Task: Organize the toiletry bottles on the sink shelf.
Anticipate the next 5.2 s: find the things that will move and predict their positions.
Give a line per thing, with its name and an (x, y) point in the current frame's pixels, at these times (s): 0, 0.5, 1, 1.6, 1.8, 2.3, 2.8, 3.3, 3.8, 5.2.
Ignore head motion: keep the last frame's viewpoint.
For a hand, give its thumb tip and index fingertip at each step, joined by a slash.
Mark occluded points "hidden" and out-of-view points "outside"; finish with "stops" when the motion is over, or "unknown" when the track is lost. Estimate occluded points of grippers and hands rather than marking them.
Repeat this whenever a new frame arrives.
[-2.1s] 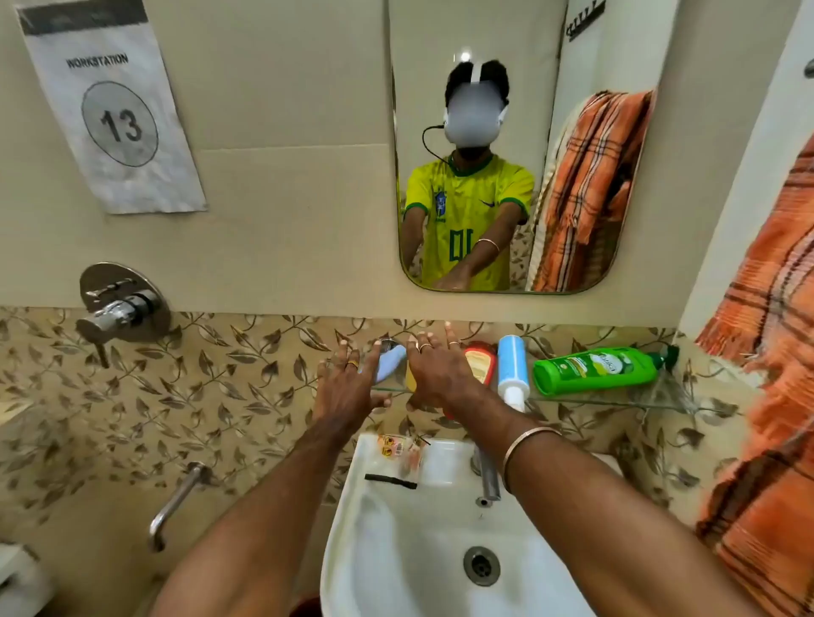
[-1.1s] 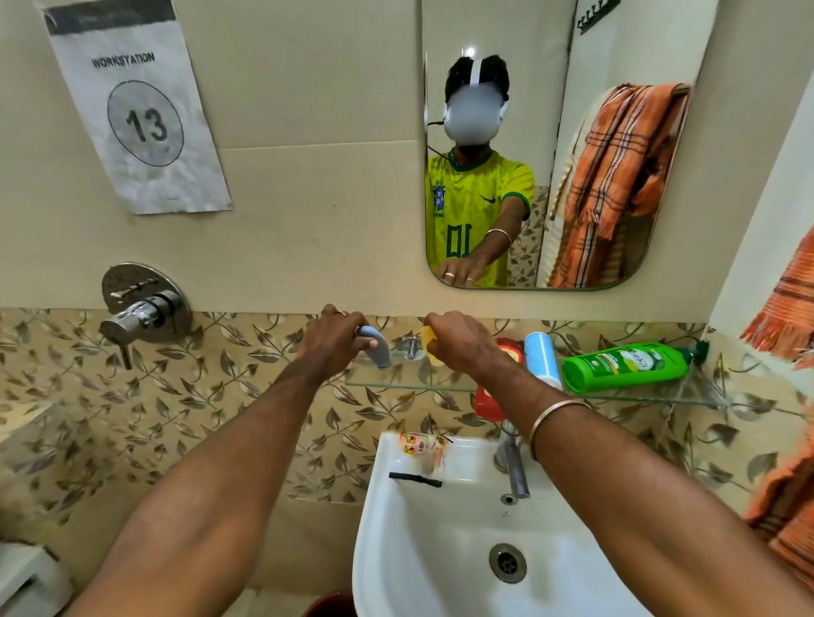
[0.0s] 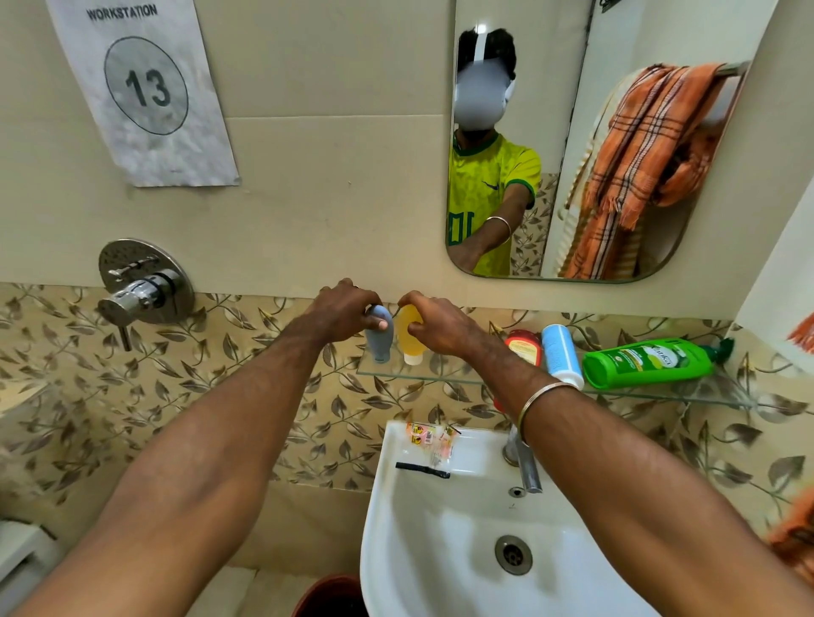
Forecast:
red bottle: (520, 360) (520, 360) (520, 360) (486, 329) (466, 321) (453, 318) stops
light blue and white pump bottle: (562, 356) (562, 356) (563, 363) (545, 359) (534, 326) (497, 330) (492, 330) stops
green pump shampoo bottle: (649, 363) (649, 363) (649, 363) (649, 363) (649, 363) (649, 363) (649, 363) (649, 363) (649, 363) (630, 330)
left hand: (385, 321)/(376, 309) (442, 325)/(421, 261) (496, 418)/(531, 380) (474, 329)/(493, 288) (461, 311)/(473, 275) (452, 296)/(462, 266) (458, 300)/(464, 266) (460, 295)/(463, 265) (467, 290)/(462, 236) (603, 383)/(574, 338)
right hand: (410, 325)/(404, 300) (481, 312)/(463, 279) (592, 368)/(547, 346) (553, 383)/(529, 338) (524, 349)/(524, 311) (503, 318)/(500, 296) (494, 337)/(496, 296) (491, 337)/(494, 295) (558, 327)/(571, 277) (606, 341)/(638, 331)

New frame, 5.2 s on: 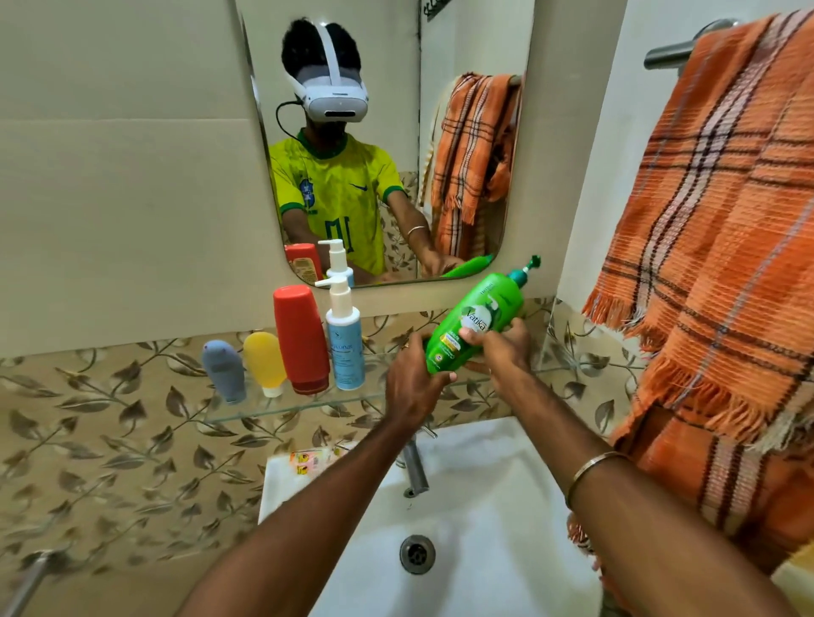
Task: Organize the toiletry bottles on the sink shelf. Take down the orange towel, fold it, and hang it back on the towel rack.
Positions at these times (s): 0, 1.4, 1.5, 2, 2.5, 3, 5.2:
green pump shampoo bottle: (474, 322) (391, 317) stops
orange plaid towel: (719, 274) (719, 274) (719, 274) (719, 274) (719, 274) (719, 274) outside
left hand: (460, 375)/(431, 336) (403, 388)/(374, 354) (404, 389)/(375, 354) (409, 385)/(386, 351) (485, 416)/(456, 366) outside/(793, 179) unknown
right hand: (459, 334)/(485, 319) (392, 344)/(409, 287) (391, 344)/(410, 286) (401, 358)/(440, 286) (462, 355)/(516, 287) outside outside

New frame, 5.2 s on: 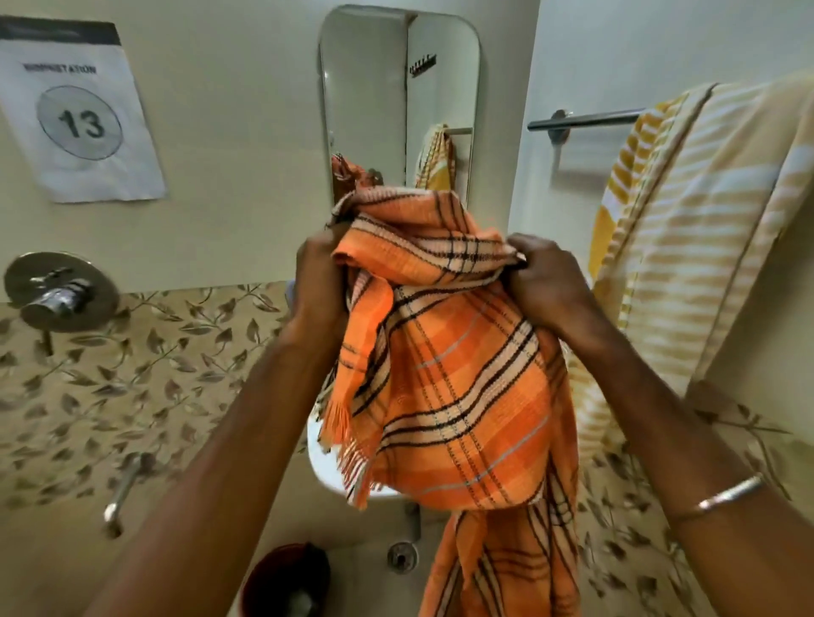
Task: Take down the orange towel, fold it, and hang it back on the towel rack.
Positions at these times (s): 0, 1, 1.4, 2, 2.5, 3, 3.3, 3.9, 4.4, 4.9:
orange plaid towel: (452, 375) outside outside outside outside outside outside outside outside outside
left hand: (376, 217)/(395, 207) (447, 545)/(464, 558) (474, 568)/(481, 581) outside (501, 605)/(497, 587) (484, 580)/(478, 584) (487, 568)/(479, 572) (471, 549)/(464, 554) (441, 560)/(444, 563) outside
right hand: (503, 262)/(489, 263) outside/(470, 533) (485, 578)/(471, 568) (513, 535)/(508, 540) (502, 578)/(500, 601) (482, 602)/(482, 612) (484, 606)/(475, 608) outside outside outside

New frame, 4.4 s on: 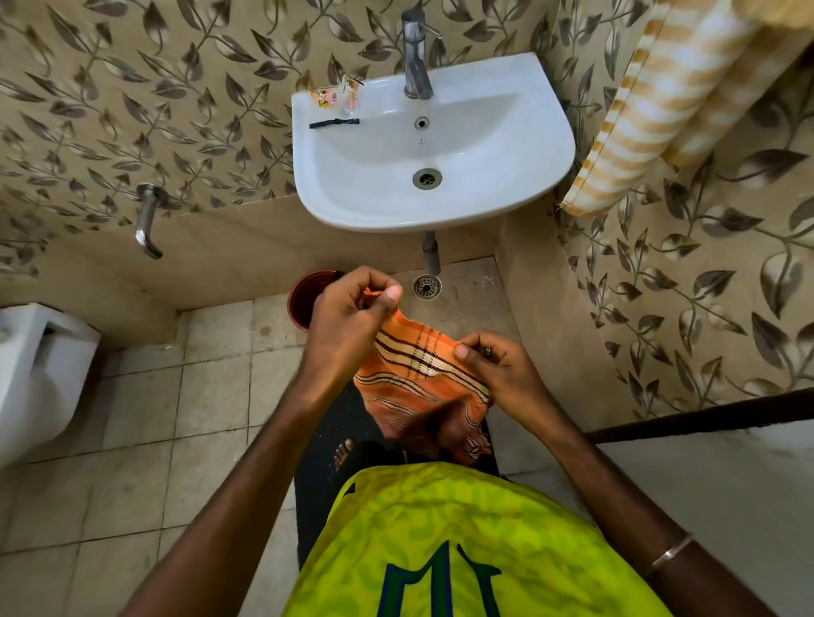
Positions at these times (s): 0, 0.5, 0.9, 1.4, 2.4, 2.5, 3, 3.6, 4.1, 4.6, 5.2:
orange plaid towel: (424, 382) (441, 405) (432, 406) (425, 385) (423, 404) (419, 404) (422, 403) (451, 422) (438, 410) (432, 400) (452, 425)
left hand: (394, 290)/(398, 293) (450, 356)/(443, 350) (443, 336)/(440, 338) (396, 301)/(392, 304) (431, 342)/(432, 341) (429, 338)/(429, 337) (411, 365)/(420, 318) (459, 378)/(463, 361) (440, 351)/(434, 342) (407, 347)/(403, 318) (462, 384)/(459, 372)
right hand: (455, 348)/(452, 356) (455, 347)/(450, 351) (458, 364)/(455, 371) (463, 364)/(462, 375) (459, 385)/(461, 384) (464, 378)/(465, 381) (460, 377)/(459, 381) (461, 372)/(461, 376) (460, 386)/(470, 402) (471, 377)/(474, 385) (461, 382)/(460, 386)

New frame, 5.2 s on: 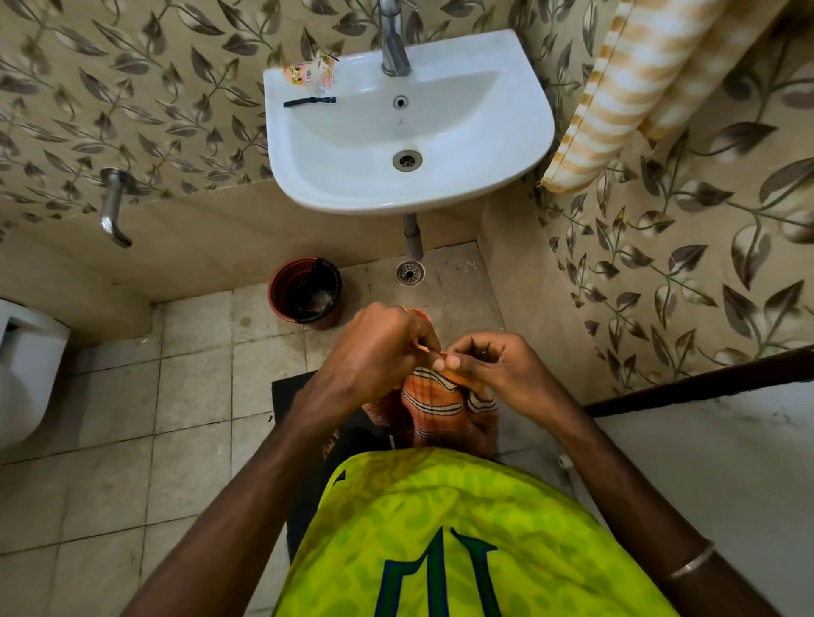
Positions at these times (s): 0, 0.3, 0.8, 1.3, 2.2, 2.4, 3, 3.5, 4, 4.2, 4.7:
orange plaid towel: (436, 403) (424, 394) (412, 384) (434, 403) (423, 386) (442, 400) (427, 385) (428, 392) (437, 399) (426, 393) (421, 391)
left hand: (445, 362)/(443, 350) (431, 347)/(426, 340) (394, 338)/(395, 299) (442, 369)/(440, 356) (411, 343)/(424, 300) (449, 379)/(469, 338) (429, 341)/(433, 337) (412, 341)/(421, 289) (443, 361)/(442, 351) (431, 350)/(430, 342) (412, 346)/(421, 316)
right hand: (444, 360)/(444, 365) (453, 372)/(453, 380) (451, 364)/(455, 376) (443, 364)/(439, 368) (455, 367)/(454, 377) (451, 361)/(453, 369) (459, 367)/(459, 376) (453, 365)/(454, 373) (447, 361)/(445, 370) (456, 365)/(455, 376) (456, 367)/(455, 376)

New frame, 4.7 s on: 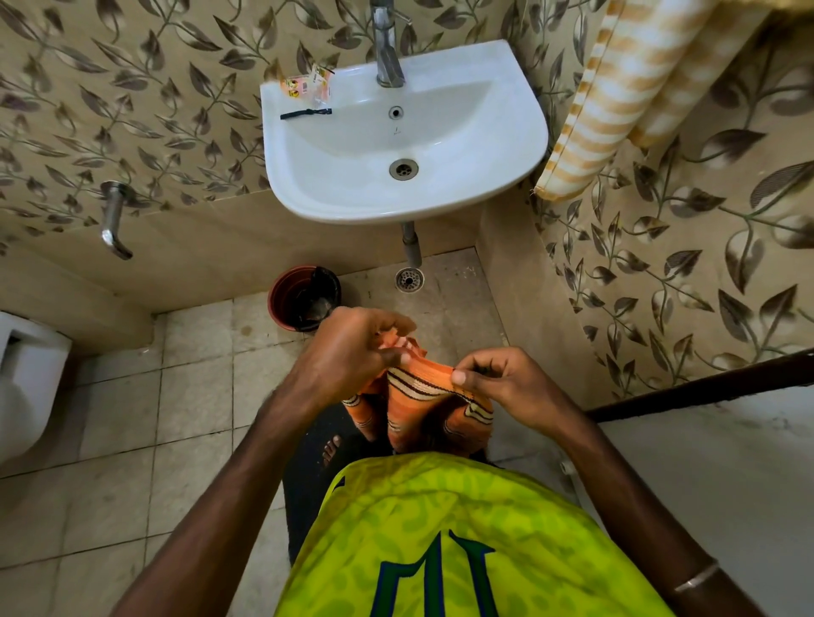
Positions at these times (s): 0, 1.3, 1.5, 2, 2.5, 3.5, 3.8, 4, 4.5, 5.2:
orange plaid towel: (417, 401) (413, 406) (421, 413) (419, 405) (427, 415) (419, 405) (438, 418) (431, 418) (428, 406) (439, 417)
left hand: (408, 356)/(417, 326) (414, 376)/(420, 330) (445, 394)/(455, 354) (422, 373)/(418, 360) (452, 395)/(462, 347) (422, 360)/(426, 322) (452, 387)/(458, 358) (444, 377)/(449, 365) (420, 348)/(426, 348) (453, 388)/(458, 357)
right hand: (452, 377)/(451, 385) (444, 375)/(443, 379) (438, 367)/(434, 371) (463, 385)/(458, 384) (445, 374)/(442, 377) (457, 379)/(454, 383) (450, 370)/(446, 372) (451, 383)/(444, 377) (461, 386)/(458, 385) (452, 373)/(446, 372)

